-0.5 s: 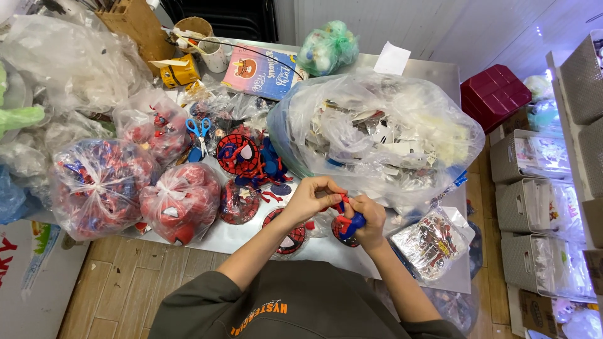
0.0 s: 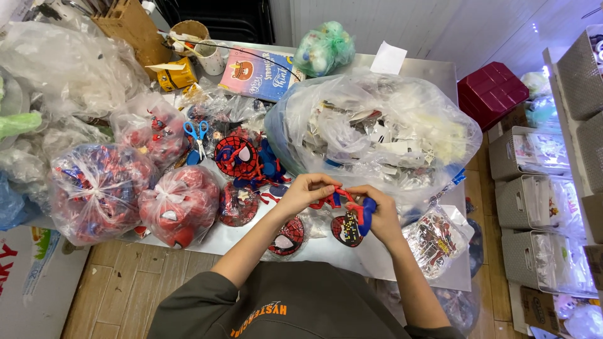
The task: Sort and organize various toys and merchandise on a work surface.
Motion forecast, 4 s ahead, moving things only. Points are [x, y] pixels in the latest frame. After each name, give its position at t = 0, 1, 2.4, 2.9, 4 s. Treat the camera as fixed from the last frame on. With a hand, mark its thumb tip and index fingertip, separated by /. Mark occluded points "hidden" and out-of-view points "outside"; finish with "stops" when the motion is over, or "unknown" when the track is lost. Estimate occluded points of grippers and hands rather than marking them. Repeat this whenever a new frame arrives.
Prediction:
red and blue Spider-Man figure: [352, 206] [362, 217] [354, 224] [351, 220] [351, 209]
left hand: [333, 188]/[339, 186] [340, 194]/[349, 186] [335, 207]/[340, 199] [337, 203]/[343, 195] [335, 191]/[343, 182]
right hand: [347, 205]/[352, 192] [359, 210]/[364, 203] [345, 213]/[349, 210] [345, 208]/[350, 205] [345, 195]/[350, 192]

